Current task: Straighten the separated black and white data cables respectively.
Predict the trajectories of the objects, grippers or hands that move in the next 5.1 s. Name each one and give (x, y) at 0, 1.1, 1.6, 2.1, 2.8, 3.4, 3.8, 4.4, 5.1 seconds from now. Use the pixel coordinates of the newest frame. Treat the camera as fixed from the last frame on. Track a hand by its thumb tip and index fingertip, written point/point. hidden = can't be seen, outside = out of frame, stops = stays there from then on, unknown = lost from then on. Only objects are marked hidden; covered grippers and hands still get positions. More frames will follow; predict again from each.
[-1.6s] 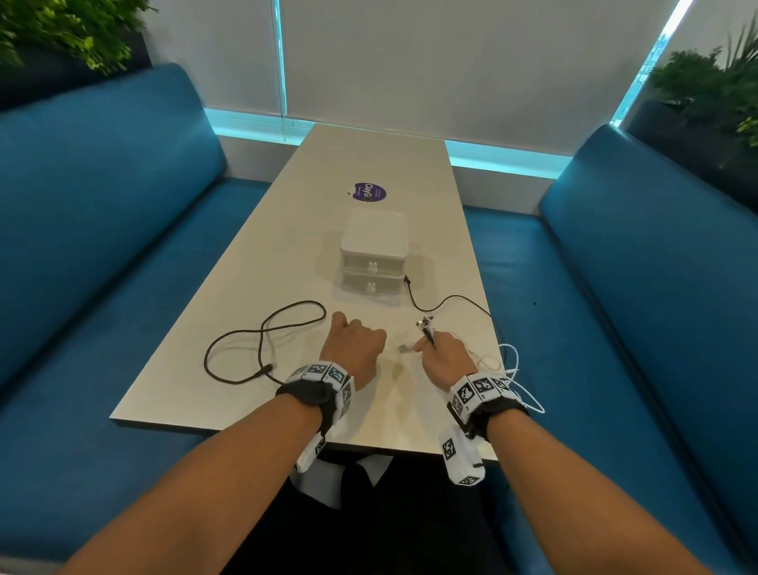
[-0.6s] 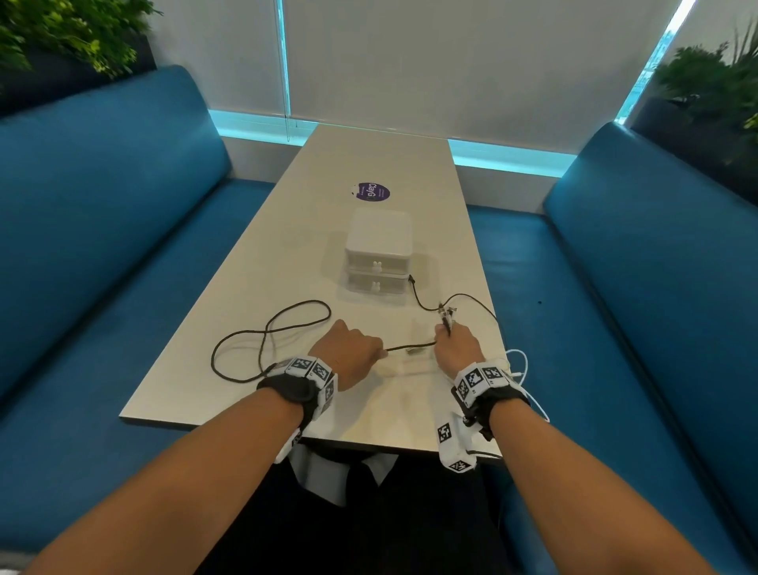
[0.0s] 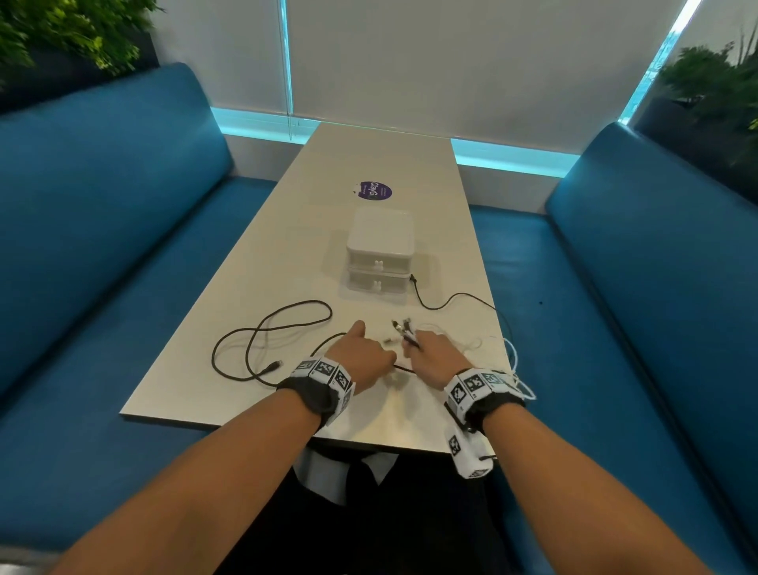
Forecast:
bundle of black and white data cables: (411, 338) (436, 344) (409, 333) (408, 338) (413, 339) (444, 324) (404, 339) (425, 331) (412, 332)
black data cable: (272, 336) (284, 321) (278, 334) (278, 334) (302, 334) (391, 334) (387, 333) (402, 347) (398, 341)
left hand: (370, 361)/(373, 366) (360, 332)/(354, 339) (394, 344)/(388, 341) (387, 338)/(377, 344) (394, 345)/(392, 344) (368, 332)/(360, 337) (390, 343)/(378, 350) (383, 340)/(373, 345) (388, 341)/(381, 350)
right hand: (408, 343)/(410, 354) (430, 350)/(438, 357) (406, 339)/(403, 340) (407, 347)/(406, 350) (406, 348)/(408, 357) (439, 326)/(437, 336) (400, 345)/(402, 350) (421, 338)/(423, 345) (410, 343)/(407, 348)

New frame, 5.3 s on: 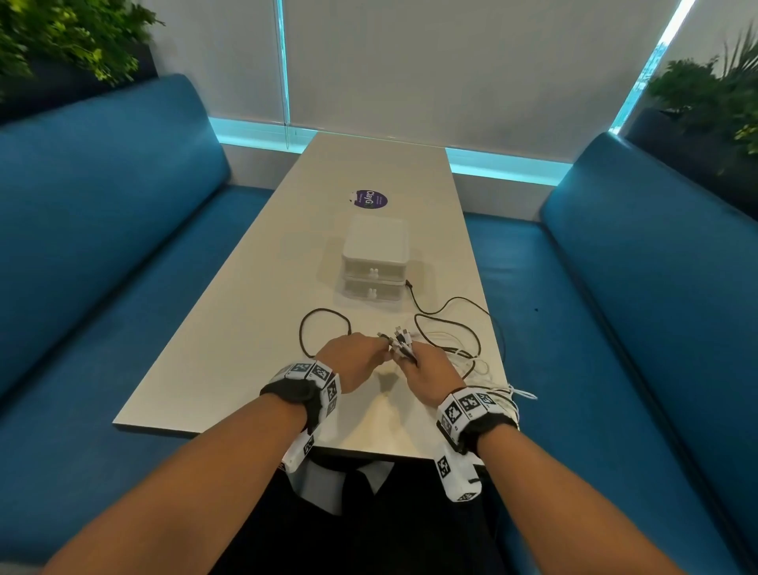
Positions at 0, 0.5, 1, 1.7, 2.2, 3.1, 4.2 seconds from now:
bundle of black and white data cables: (404, 346) (438, 336) (398, 351) (445, 334) (430, 353) (423, 341) (397, 341)
black data cable: (391, 344) (406, 322) (429, 326) (418, 343) (418, 359) hidden hidden
left hand: (388, 351)/(382, 356) (358, 344)/(353, 354) (385, 350)/(379, 358) (365, 347)/(357, 360) (366, 357)/(373, 358) (403, 319)/(388, 329) (379, 315)/(365, 340)
right hand: (396, 354)/(400, 366) (441, 345)/(440, 351) (399, 358)/(400, 364) (451, 346)/(450, 346) (431, 363)/(431, 364) (381, 362)/(390, 365) (362, 349)/(363, 365)

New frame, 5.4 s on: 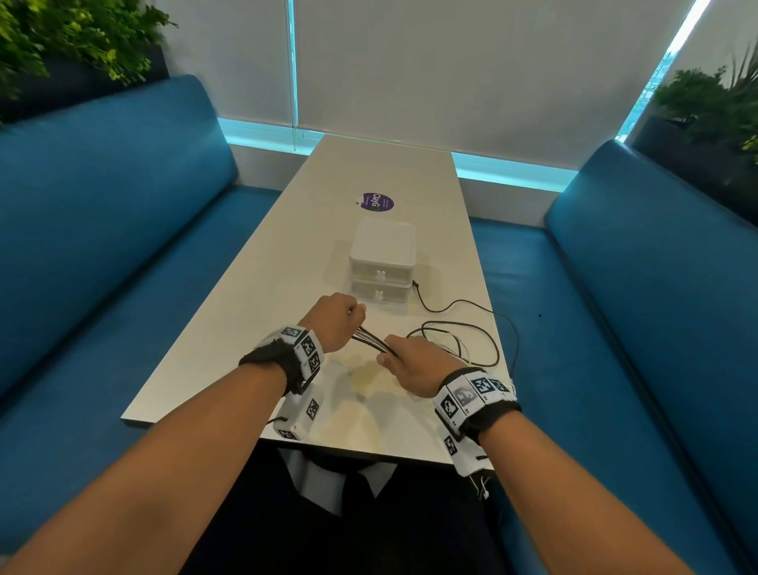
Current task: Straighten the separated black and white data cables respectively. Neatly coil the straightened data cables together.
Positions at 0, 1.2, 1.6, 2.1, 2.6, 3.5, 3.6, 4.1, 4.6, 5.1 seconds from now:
bundle of black and white data cables: (377, 343) (367, 333) (339, 342) (367, 365) (370, 370) (366, 375) (368, 376) (357, 355) (375, 343) (383, 347)
left hand: (361, 307)/(344, 325) (340, 278)/(359, 312) (279, 251)/(284, 275) (318, 358)/(305, 338) (303, 371)/(292, 366) (281, 356)/(287, 340) (283, 349)/(287, 339) (274, 315)/(275, 315) (273, 303)/(269, 308) (274, 311)/(271, 314)
right hand: (378, 355)/(394, 363) (362, 352)/(369, 345) (351, 366)/(364, 341) (413, 360)/(421, 358) (401, 373)/(433, 374) (423, 356)/(434, 354) (423, 361)/(407, 353) (392, 370)/(411, 374) (431, 363)/(442, 359) (475, 361)/(472, 346)

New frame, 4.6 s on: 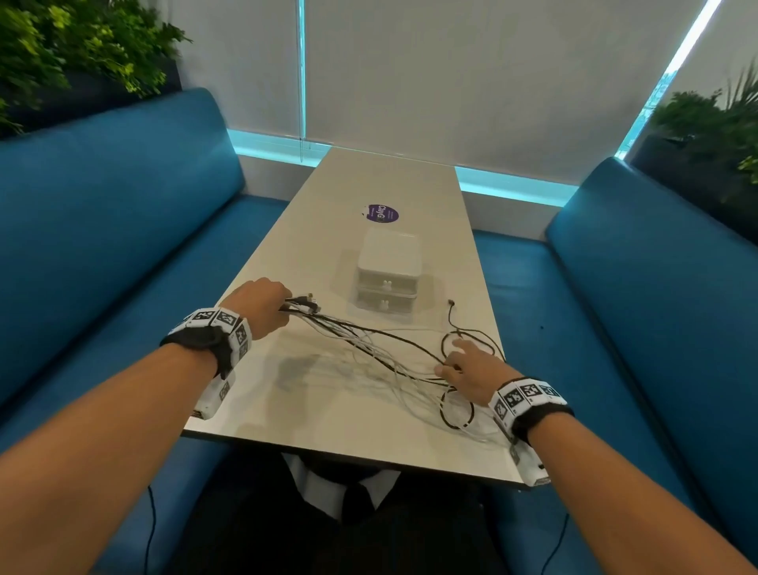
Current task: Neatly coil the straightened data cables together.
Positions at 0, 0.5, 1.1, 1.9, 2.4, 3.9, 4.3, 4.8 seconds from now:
bundle of black and white data cables: (381, 351) (389, 355) (401, 355) (370, 346) (350, 345) (385, 330) (386, 327) (397, 330)
left hand: (283, 310)/(279, 315) (284, 317)/(281, 320) (282, 310)/(278, 313) (284, 310)/(278, 317) (300, 320)/(294, 328) (264, 287)/(259, 296) (243, 281)/(240, 290) (260, 288)/(256, 294)
right hand: (437, 372)/(446, 368) (479, 371)/(477, 356) (478, 373)/(482, 353) (404, 369)/(410, 352) (338, 361)/(336, 336) (491, 383)/(506, 383) (493, 381)/(508, 365) (511, 371)/(528, 382)

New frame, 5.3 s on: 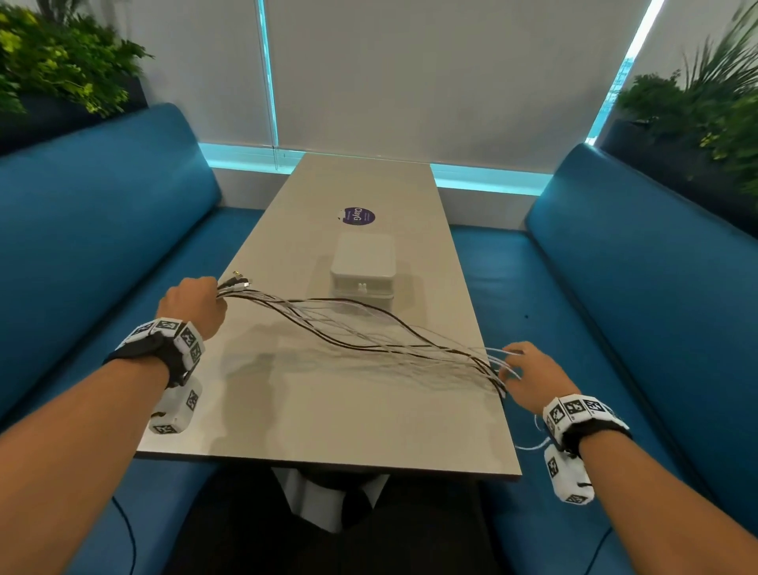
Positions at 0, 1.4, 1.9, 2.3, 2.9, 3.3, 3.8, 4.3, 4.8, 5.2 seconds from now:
bundle of black and white data cables: (370, 332) (380, 335) (382, 338) (378, 343) (377, 346) (382, 346) stops
left hand: (211, 298)/(206, 305) (229, 297)/(229, 306) (227, 293)/(225, 302) (233, 299)/(231, 308) (239, 303)/(236, 311) (241, 301)/(237, 310) (242, 291)/(237, 298) (239, 293)/(234, 299) (234, 293)/(229, 301) (255, 299)/(252, 306)
right hand: (504, 376)/(500, 376) (547, 376)/(553, 382) (534, 395)/(561, 406) (490, 377)/(496, 341) (532, 391)/(532, 379) (517, 390)/(511, 387) (532, 411)/(541, 410) (547, 426)/(547, 429) (532, 439)/(550, 422) (511, 405)/(525, 379)

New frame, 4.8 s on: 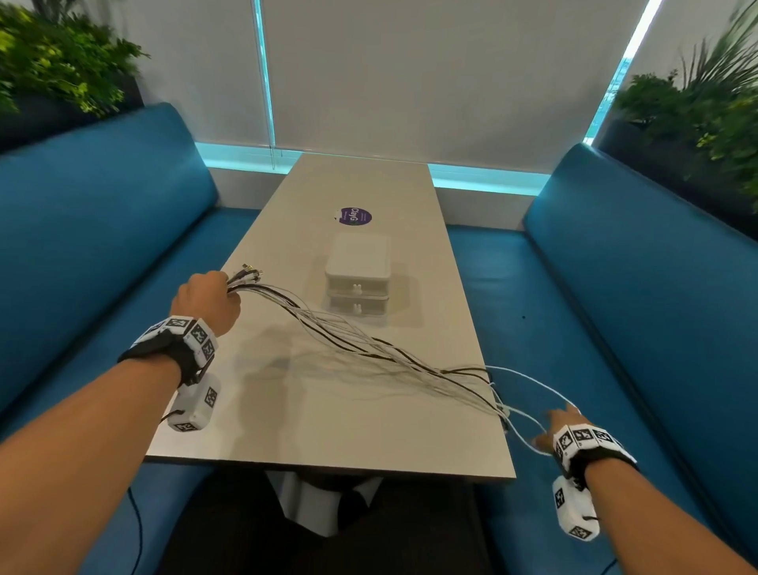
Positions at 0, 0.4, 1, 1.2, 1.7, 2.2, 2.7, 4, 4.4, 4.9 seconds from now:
bundle of black and white data cables: (379, 350) (379, 350) (360, 356) (343, 332) (325, 328) (317, 345) (330, 342) (356, 320) (373, 327) (382, 332)
left hand: (227, 295)/(221, 303) (248, 301)/(244, 307) (309, 279)/(299, 302) (338, 282)/(340, 302) (295, 261)/(305, 277) (274, 286)/(277, 299) (325, 345)/(310, 351) (320, 306)/(306, 318) (283, 288)/(273, 306) (311, 287)/(298, 296)
right hand: (527, 441)/(546, 424) (506, 407)/(520, 380) (404, 337)/(416, 323) (329, 341)/(340, 301) (329, 340)/(344, 343) (328, 351)/(342, 358) (330, 349)/(342, 348) (365, 342)/(381, 344) (443, 363)/(482, 386) (434, 346)/(468, 346)

